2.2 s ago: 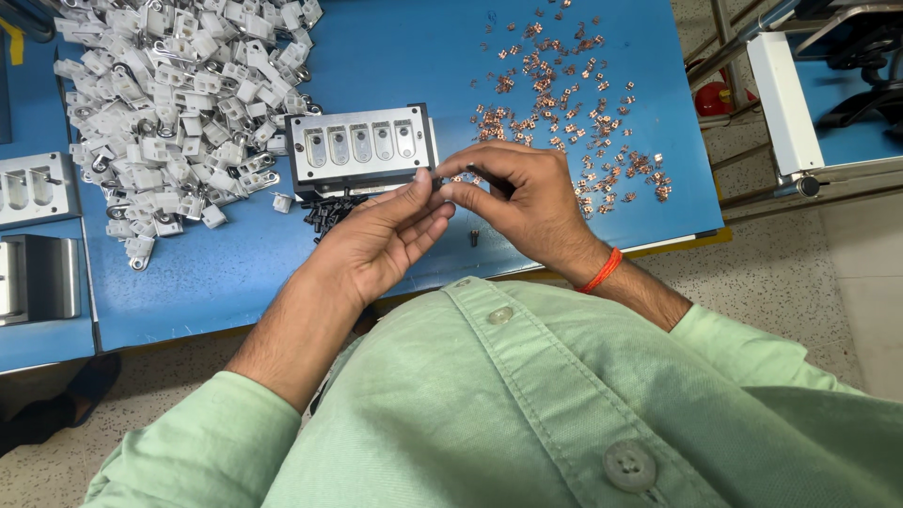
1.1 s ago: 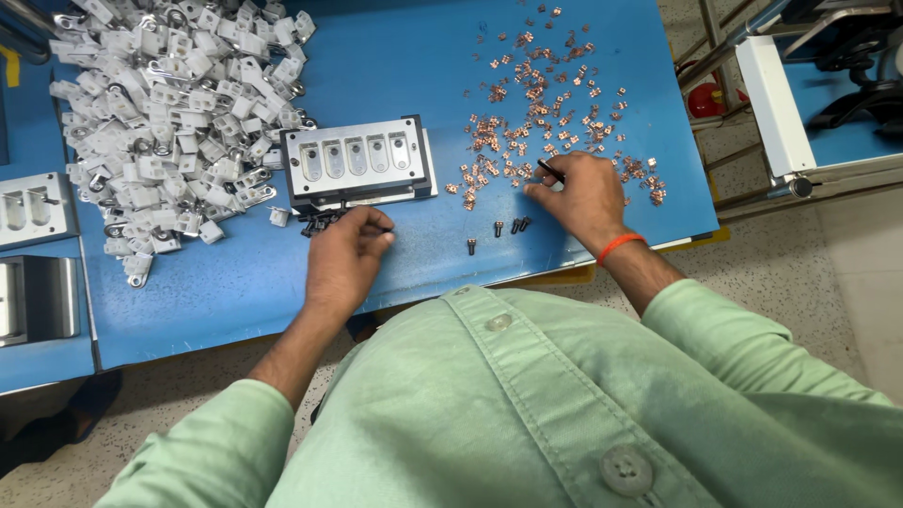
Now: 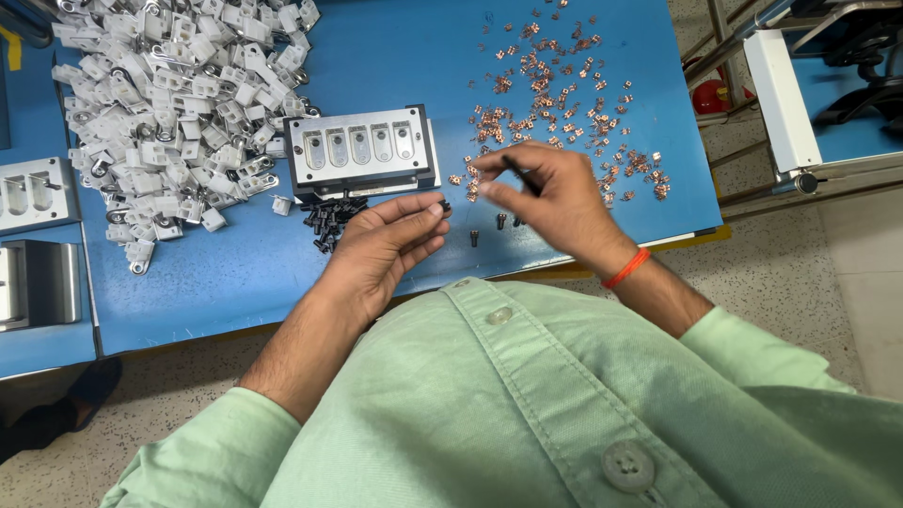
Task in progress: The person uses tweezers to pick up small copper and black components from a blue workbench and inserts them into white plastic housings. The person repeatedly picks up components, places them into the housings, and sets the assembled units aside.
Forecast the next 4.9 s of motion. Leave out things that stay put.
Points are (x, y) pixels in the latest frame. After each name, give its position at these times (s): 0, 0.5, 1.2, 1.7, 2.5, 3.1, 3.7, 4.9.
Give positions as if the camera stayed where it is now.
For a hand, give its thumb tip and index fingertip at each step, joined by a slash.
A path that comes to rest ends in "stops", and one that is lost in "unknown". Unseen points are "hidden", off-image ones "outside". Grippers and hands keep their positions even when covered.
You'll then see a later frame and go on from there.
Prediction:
black tweezers: (521, 174) (500, 190) (496, 161) (444, 139) (565, 73) (451, 69) (450, 92) (488, 228)
white plastic housing: (281, 205) (281, 205) (274, 200) (316, 100) (388, 45) (224, 117) (284, 197) (289, 147)
small black pin: (444, 207) (445, 200) (443, 178) (386, 156) (482, 65) (393, 102) (409, 140) hidden
small copper contact: (473, 171) (447, 197) hidden hidden hidden hidden hidden hidden
left hand: (431, 212)/(439, 203) (430, 205)/(441, 198) (282, 208)/(275, 191) (273, 162)/(242, 131) (404, 77)/(388, 48) (412, 115)/(391, 88) (427, 177)/(425, 132) (318, 156)/(299, 129)
right hand: (486, 190)/(483, 170) (451, 210)/(452, 185) (448, 183)/(456, 162) (391, 159)/(404, 140) (489, 79)/(519, 49) (395, 110)/(407, 46) (510, 45)/(514, 49) (469, 242)/(481, 224)

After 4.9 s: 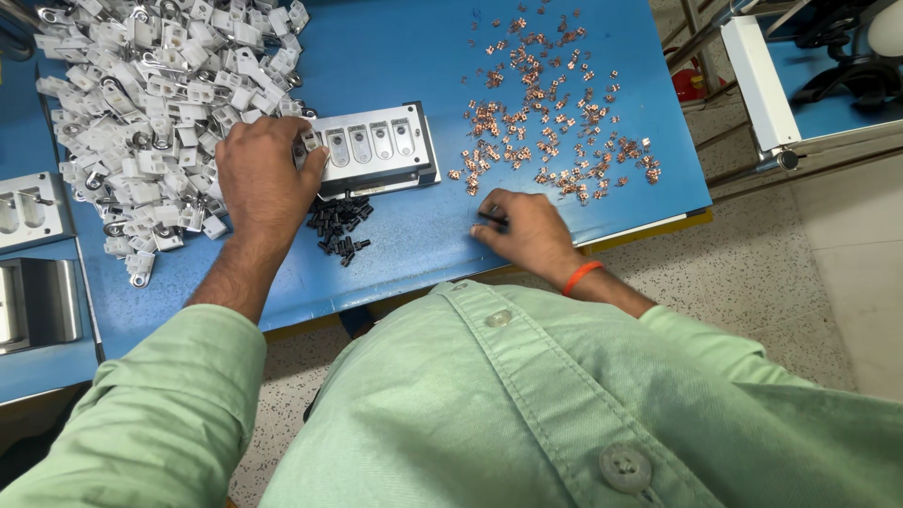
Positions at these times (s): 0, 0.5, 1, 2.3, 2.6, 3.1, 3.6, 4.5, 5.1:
black tweezers: (492, 219) (495, 206) (575, 84) (537, 45) (539, 64) (608, 66) (547, 193) (539, 199) (556, 193)
white plastic housing: hidden (286, 107) (452, 98) (453, 122) (460, 129) (342, 120) (332, 138) stops
small black pin: hidden hidden (489, 68) (454, 110) (463, 117) hidden hidden hidden hidden
left hand: (321, 156)/(301, 130) (290, 119)/(285, 90) (446, 114)/(454, 79) (479, 148)/(471, 102) (489, 150)/(481, 103) (363, 129)/(342, 105) (346, 151)/(329, 124) (347, 147)/(315, 105) (294, 68)/(286, 40)
right hand: (475, 233)/(485, 215) (477, 216)/(483, 206) (505, 86)/(504, 53) outside (576, 26)/(590, 32) (622, 29)/(618, 37) (527, 197)/(536, 189) (521, 213)/(527, 205) (532, 199)/(534, 191)

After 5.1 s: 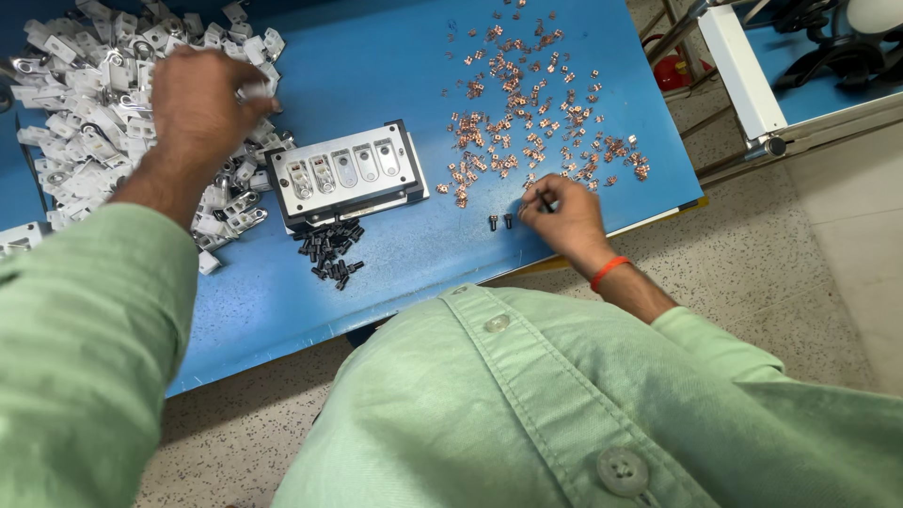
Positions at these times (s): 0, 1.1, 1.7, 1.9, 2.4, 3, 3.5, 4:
black tweezers: (546, 203) (501, 140) (487, 61) (518, 85) (510, 108) (509, 98) (540, 57) (551, 189)
white plastic housing: hidden (419, 168) (427, 169) (427, 168) (444, 168) (448, 158) (419, 135) (341, 163)
small black pin: (525, 206) (434, 154) (429, 156) (432, 154) (447, 154) (454, 145) hidden hidden
left hand: (274, 102)/(263, 76) (451, 184)/(436, 139) (460, 188)/(451, 149) (460, 189)/(446, 144) (471, 187)/(458, 137) (478, 177)/(467, 126) (443, 154)/(429, 117) (359, 177)/(329, 151)
right hand: (523, 211)/(524, 203) (444, 166)/(435, 137) (495, 82)/(460, 77) (597, 26)/(571, 33) (580, 92)/(572, 58) (579, 71)/(570, 48) (621, 0)/(621, 12) (534, 190)/(526, 186)

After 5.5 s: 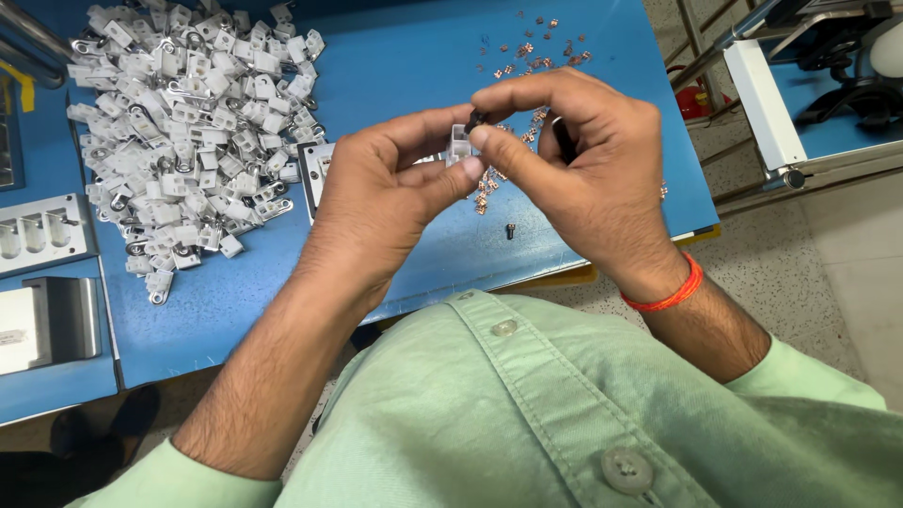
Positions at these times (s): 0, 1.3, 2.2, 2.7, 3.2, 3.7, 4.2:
black tweezers: (563, 138) (567, 114) (567, 198) (519, 230) (564, 193) (592, 113) (557, 117)
white plastic housing: (460, 144) (474, 167) (391, 156) (395, 163) (395, 163) hidden hidden
white plastic housing: hidden hidden hidden hidden (242, 83) (483, 136) (480, 110)
small black pin: (474, 121) (478, 160) hidden hidden hidden hidden hidden
small black pin: (509, 230) (509, 230) (509, 230) (516, 206) (523, 181) (511, 78) (482, 100)
left hand: (479, 163)/(476, 109) (495, 192)/(492, 139) (403, 170)/(386, 144) (318, 117)/(288, 89) (243, 85)/(246, 64) (479, 122)/(498, 92) (464, 114)/(481, 86)
right hand: (480, 133)/(485, 100) (627, 76)/(618, 72) (546, 196)/(534, 197) (504, 237)/(520, 227) (521, 193)/(521, 183) (507, 94)/(520, 71) (476, 118)/(507, 86)

